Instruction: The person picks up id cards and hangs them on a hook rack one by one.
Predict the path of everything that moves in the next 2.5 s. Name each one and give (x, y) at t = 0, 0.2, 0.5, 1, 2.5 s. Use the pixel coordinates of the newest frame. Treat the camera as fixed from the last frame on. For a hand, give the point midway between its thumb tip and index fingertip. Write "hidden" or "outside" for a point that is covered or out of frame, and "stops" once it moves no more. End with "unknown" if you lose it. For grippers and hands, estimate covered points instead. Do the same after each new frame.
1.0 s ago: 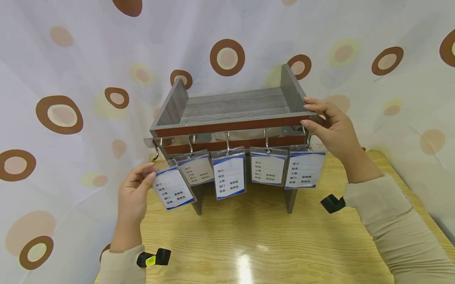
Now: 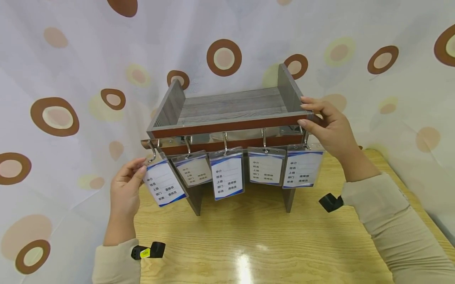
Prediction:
blue and white ID card: (164, 181) (163, 183) (163, 182) (162, 182) (161, 172)

